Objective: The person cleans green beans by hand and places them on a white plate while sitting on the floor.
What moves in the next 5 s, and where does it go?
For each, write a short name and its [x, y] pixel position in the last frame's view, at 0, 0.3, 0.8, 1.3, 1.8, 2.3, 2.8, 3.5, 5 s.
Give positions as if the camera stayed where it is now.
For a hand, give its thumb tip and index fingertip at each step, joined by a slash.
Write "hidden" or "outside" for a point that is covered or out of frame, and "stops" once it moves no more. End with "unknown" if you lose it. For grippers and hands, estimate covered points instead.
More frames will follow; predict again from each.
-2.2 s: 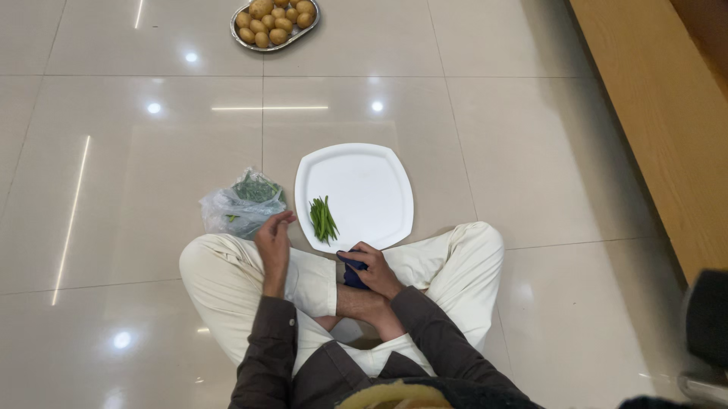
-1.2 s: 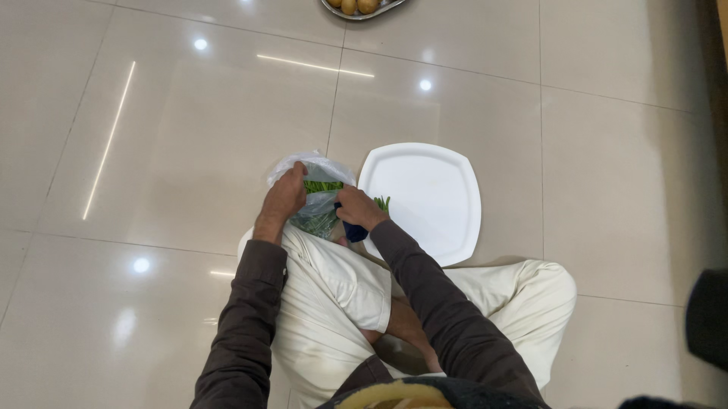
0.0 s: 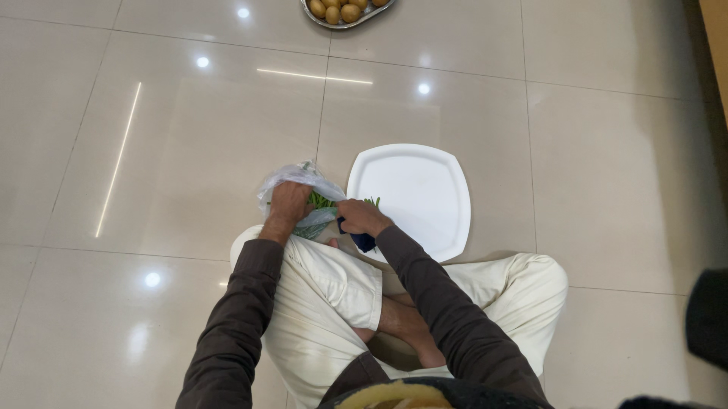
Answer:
dark blue cloth: [362, 241] [361, 239] [364, 241] [361, 243] [387, 217] [446, 264] [452, 275] [449, 275] [435, 271]
plastic bag of green beans: [304, 199] [301, 197] [303, 197] [303, 196] [309, 201] [316, 208] [319, 207] [312, 208] [312, 208]
single green bean: hidden hidden hidden hidden hidden hidden [313, 181] [311, 187] [420, 256]
left hand: [310, 208]/[309, 185] [320, 213]/[310, 200] [322, 214]/[319, 195] [328, 218]/[319, 208] [323, 199]/[317, 185] [315, 196]/[316, 184] [310, 185]/[312, 175] [308, 195]/[311, 187] [413, 262]/[424, 251]
right hand: [346, 225]/[342, 220] [347, 224]/[342, 221] [350, 227]/[346, 220] [347, 230]/[343, 226] [375, 208]/[362, 208] [434, 250]/[424, 247] [444, 260]/[433, 258] [441, 260]/[432, 258] [440, 270]/[433, 253]

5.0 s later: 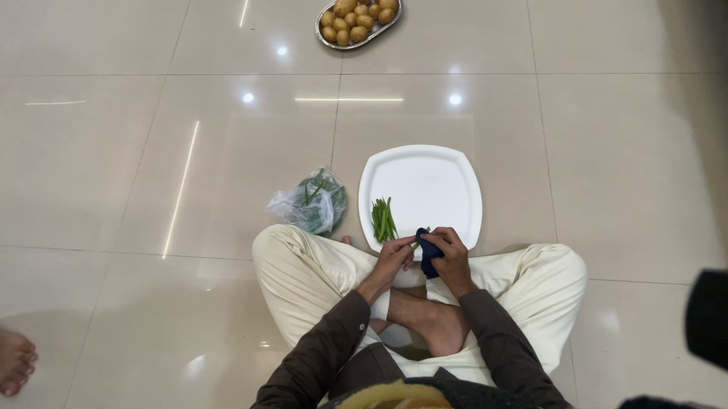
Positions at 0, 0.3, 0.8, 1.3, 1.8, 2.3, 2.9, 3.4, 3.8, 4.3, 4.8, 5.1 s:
dark blue cloth: [429, 253] [418, 258] [433, 245] [438, 254] [440, 257] [438, 258] [439, 261] [430, 267] [434, 267] [440, 265] [432, 260] [425, 258]
single green bean: [417, 242] [407, 245] [402, 232] [401, 234] [306, 191] [300, 172] [359, 202] [402, 237] [398, 231] [378, 221] [412, 244] [409, 246]
left hand: [411, 248]/[422, 237] [407, 247]/[418, 238] [396, 243]/[408, 231] [396, 241]/[403, 230] [306, 196]/[313, 194] [300, 179]/[312, 178] [357, 211]/[368, 213] [398, 243]/[403, 248] [395, 240]/[401, 245] [377, 228]/[385, 232] [406, 250]/[416, 242] [405, 251]/[416, 241]
right hand: [435, 252]/[424, 235] [424, 258]/[413, 240] [438, 247]/[434, 225] [438, 243]/[438, 231] [437, 242]/[437, 236] [435, 243]/[437, 237] [436, 244]/[438, 237] [424, 252]/[424, 244] [429, 251]/[430, 243] [437, 248]/[438, 241] [435, 256]/[426, 239] [429, 257]/[419, 238]

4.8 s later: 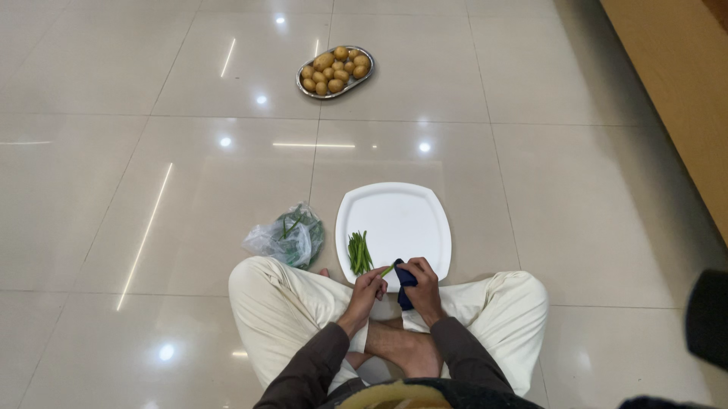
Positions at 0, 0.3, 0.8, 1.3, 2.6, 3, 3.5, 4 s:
dark blue cloth: [405, 285] [399, 283] [403, 278] [401, 277] [384, 286] [389, 283] [380, 283] [388, 279]
single green bean: [386, 272] [383, 273] [388, 267] [382, 261] [381, 261] [376, 260] [382, 261] [374, 268]
left hand: [380, 277]/[389, 270] [380, 278]/[390, 268] [377, 275]/[388, 264] [375, 274]/[384, 261] [372, 270]/[382, 261] [370, 270]/[379, 258] [371, 271]/[381, 261] [370, 274]/[379, 266]
right hand: [408, 281]/[399, 264] [402, 282]/[393, 264] [409, 277]/[399, 253] [405, 277]/[397, 253] [388, 287]/[376, 265] [394, 284]/[383, 261] [382, 282]/[372, 263] [390, 278]/[381, 258]

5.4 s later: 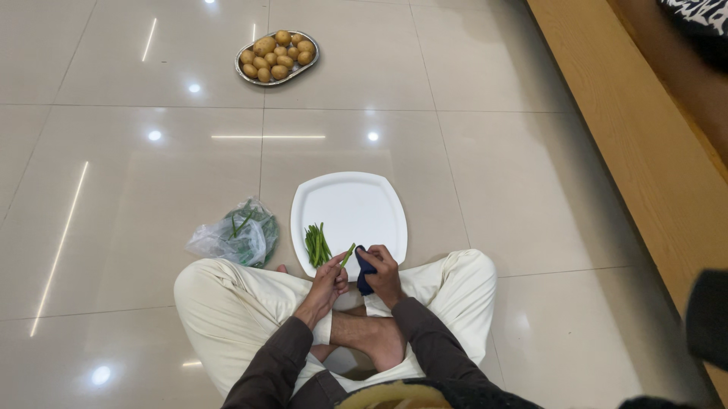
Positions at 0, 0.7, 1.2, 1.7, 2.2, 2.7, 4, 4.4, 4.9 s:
dark blue cloth: [364, 272] [367, 269] [366, 271] [351, 290] [349, 293] [343, 292] [380, 273] [370, 280] [366, 277]
single green bean: [347, 254] [352, 260] [350, 253] [341, 249] [345, 257] [344, 256] [355, 254] [362, 255] [355, 251]
left hand: [342, 266]/[351, 254] [344, 268]/[353, 254] [344, 266]/[353, 255] [327, 255]/[343, 246] [336, 258]/[345, 245] [327, 255]/[341, 244] [340, 265]/[340, 240] [348, 270]/[351, 256] [346, 267]/[351, 257]
right hand: [370, 272]/[359, 249] [370, 265]/[362, 244] [369, 270]/[360, 248] [348, 284]/[337, 266] [346, 292]/[336, 276] [343, 292]/[335, 278] [374, 257]/[373, 249] [361, 265]/[361, 264] [368, 276]/[354, 257]

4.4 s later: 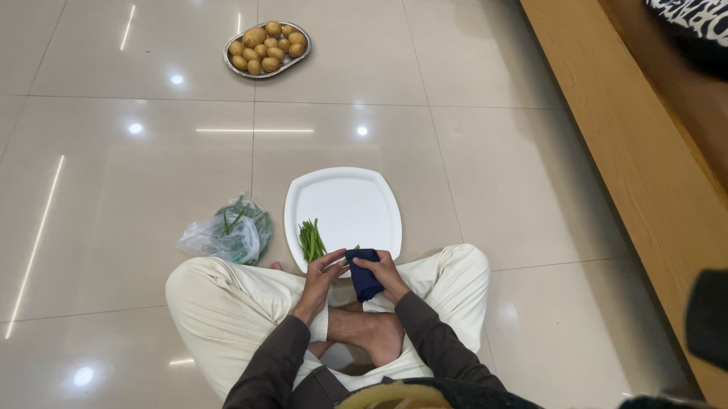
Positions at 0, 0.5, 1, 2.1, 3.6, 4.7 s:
right hand: [355, 259]/[354, 258] [361, 270]/[348, 251] [365, 267]/[350, 247] [367, 268]/[357, 245] [368, 261]/[358, 241] [363, 271]/[349, 249]

